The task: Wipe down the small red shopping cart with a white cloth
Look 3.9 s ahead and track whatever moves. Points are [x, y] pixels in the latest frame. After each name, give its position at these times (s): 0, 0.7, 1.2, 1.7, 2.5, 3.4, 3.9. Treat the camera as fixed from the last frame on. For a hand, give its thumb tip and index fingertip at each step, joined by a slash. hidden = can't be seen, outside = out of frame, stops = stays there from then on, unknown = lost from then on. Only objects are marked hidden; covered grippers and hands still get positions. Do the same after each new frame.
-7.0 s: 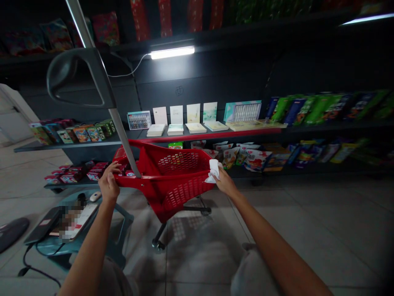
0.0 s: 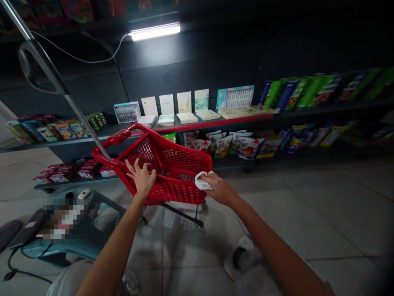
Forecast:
small red shopping cart: [163, 171] [153, 170] stops
white cloth: [203, 181] [192, 185] [205, 168] [201, 182] [193, 207] [197, 208] [199, 208]
left hand: [152, 171]/[151, 167] [182, 186]/[183, 189] [176, 190]/[176, 198] [177, 188]/[177, 195] [179, 185]/[179, 192] [173, 189]/[173, 197] [172, 189]/[172, 197]
right hand: [204, 187]/[197, 179] [194, 190]/[187, 183] [206, 174]/[205, 164] unknown

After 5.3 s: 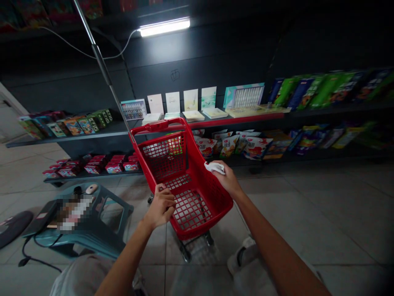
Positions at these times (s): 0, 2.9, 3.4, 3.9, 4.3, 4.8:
small red shopping cart: [182, 181] [189, 178] [190, 176] [189, 173] stops
white cloth: [215, 168] hidden hidden [168, 201] [168, 188] [169, 208]
left hand: [173, 206]/[169, 214] [163, 163]/[162, 159] [163, 163]/[162, 158] [162, 161]/[161, 156] [161, 162]/[159, 157] [162, 165]/[158, 160]

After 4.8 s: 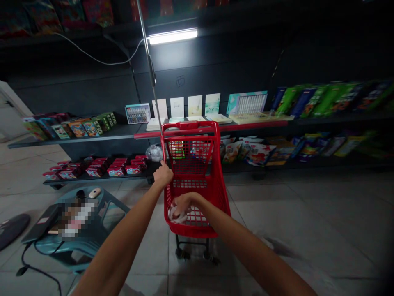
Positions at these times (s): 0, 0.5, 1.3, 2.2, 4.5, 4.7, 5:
white cloth: [177, 215] [177, 166] [180, 150] [201, 136] hidden [190, 228] [186, 227]
right hand: [176, 218]/[179, 217] [179, 177]/[176, 170] [185, 155]/[181, 151] [204, 144]/[204, 137] unknown

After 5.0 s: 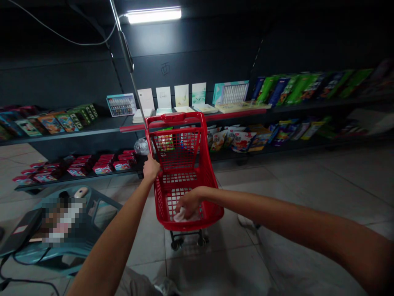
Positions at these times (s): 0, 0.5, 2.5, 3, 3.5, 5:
small red shopping cart: [183, 174] [184, 174] [190, 170] [192, 169] [189, 164] [192, 159]
white cloth: [181, 215] [203, 178] hidden [178, 186] hidden [184, 188]
left hand: [155, 161]/[153, 158] [156, 162]/[153, 158] [182, 196]/[179, 201] [181, 194]/[179, 198] [178, 187]/[175, 195] [173, 175]/[166, 189]
right hand: [190, 219]/[181, 219] [199, 169]/[198, 170] unknown

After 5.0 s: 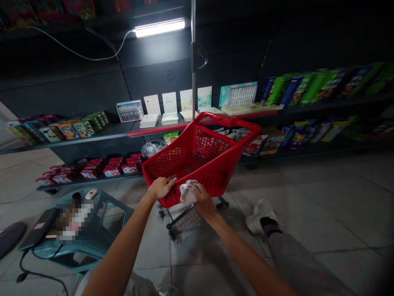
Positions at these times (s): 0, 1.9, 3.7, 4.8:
small red shopping cart: [196, 163] [195, 160] [192, 161] [180, 166]
white cloth: [188, 192] [163, 206] [213, 173] [262, 151]
left hand: [177, 178]/[170, 192] [167, 177]/[163, 187] [161, 176]/[158, 186] [192, 165]/[187, 171]
right hand: [194, 196]/[187, 187] [164, 207]/[169, 196] [221, 167]/[220, 166] [264, 154]/[275, 149]

